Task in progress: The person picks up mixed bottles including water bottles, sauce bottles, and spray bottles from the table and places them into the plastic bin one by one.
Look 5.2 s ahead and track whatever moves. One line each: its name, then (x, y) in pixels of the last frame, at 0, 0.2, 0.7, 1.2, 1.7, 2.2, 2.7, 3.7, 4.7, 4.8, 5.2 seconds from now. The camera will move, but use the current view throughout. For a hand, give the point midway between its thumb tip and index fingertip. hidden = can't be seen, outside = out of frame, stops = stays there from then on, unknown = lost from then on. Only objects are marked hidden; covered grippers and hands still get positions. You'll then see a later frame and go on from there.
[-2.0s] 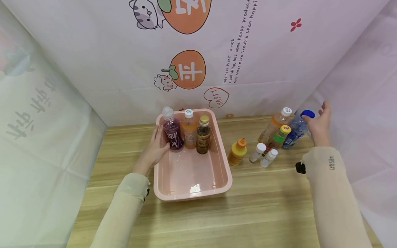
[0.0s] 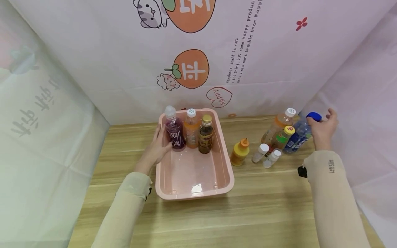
blue-capped drink bottle: (301, 132) (302, 133) (307, 131) (313, 122) (319, 114) (321, 104) (296, 99) (233, 111) (198, 134) (196, 135) (189, 142)
right hand: (323, 112) (326, 112) (334, 111) (348, 99) (360, 85) (366, 67) (334, 59) (249, 68) (199, 101) (197, 103) (188, 112)

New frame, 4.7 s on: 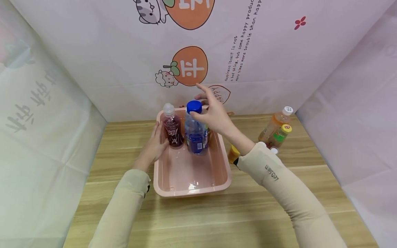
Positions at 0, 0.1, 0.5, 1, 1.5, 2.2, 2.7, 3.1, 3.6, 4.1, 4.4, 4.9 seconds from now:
blue-capped drink bottle: (196, 132) (194, 132) (187, 140) (185, 142) (182, 142) (178, 145) (177, 146) stops
right hand: (197, 99) (195, 101) (186, 110) (185, 113) (183, 116) (178, 119) (176, 120) (175, 120) (174, 121) (173, 125) (173, 125) (182, 114)

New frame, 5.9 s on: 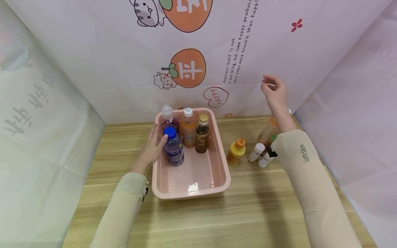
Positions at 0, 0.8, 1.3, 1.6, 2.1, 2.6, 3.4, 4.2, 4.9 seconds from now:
orange drink bottle with white cap: (270, 128) (270, 128) (270, 128) (271, 127) (271, 128) (272, 126) (274, 111) (261, 103) (235, 112)
right hand: (266, 80) (291, 98) (290, 105) (290, 107) (290, 109) (295, 106) (298, 86) (291, 66) (253, 72)

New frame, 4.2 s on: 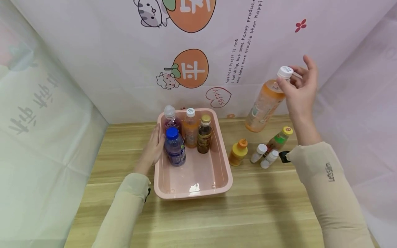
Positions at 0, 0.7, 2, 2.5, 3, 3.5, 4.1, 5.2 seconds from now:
orange drink bottle with white cap: (265, 103) (237, 113) (201, 137) (195, 142) (194, 147) stops
right hand: (294, 67) (257, 72) (203, 106) (196, 118) (193, 125) (195, 127) stops

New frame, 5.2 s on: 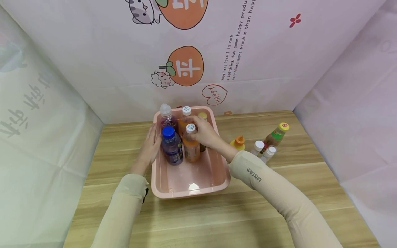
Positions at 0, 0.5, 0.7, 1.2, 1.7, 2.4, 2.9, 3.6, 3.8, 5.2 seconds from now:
sauce bottle with green label and yellow cap: (275, 137) (275, 137) (275, 137) (275, 137) (275, 137) (275, 137) (275, 137) (274, 138) (274, 138) (280, 127)
right hand: (191, 127) (203, 115) (214, 109) (240, 102) (268, 101) (282, 113) (285, 120) (286, 120) (286, 121) (302, 98)

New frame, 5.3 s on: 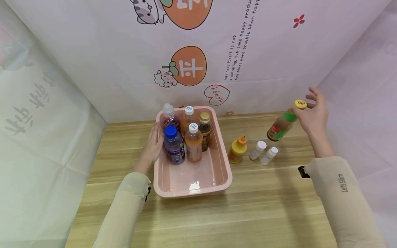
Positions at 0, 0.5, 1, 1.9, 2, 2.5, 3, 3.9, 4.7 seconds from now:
sauce bottle with green label and yellow cap: (283, 125) (271, 117) (252, 116) (217, 131) (215, 133) (210, 140) (209, 145) (208, 149) (207, 150)
right hand: (304, 96) (292, 86) (269, 84) (225, 100) (222, 103) (213, 114) (211, 123) (211, 130) (212, 132)

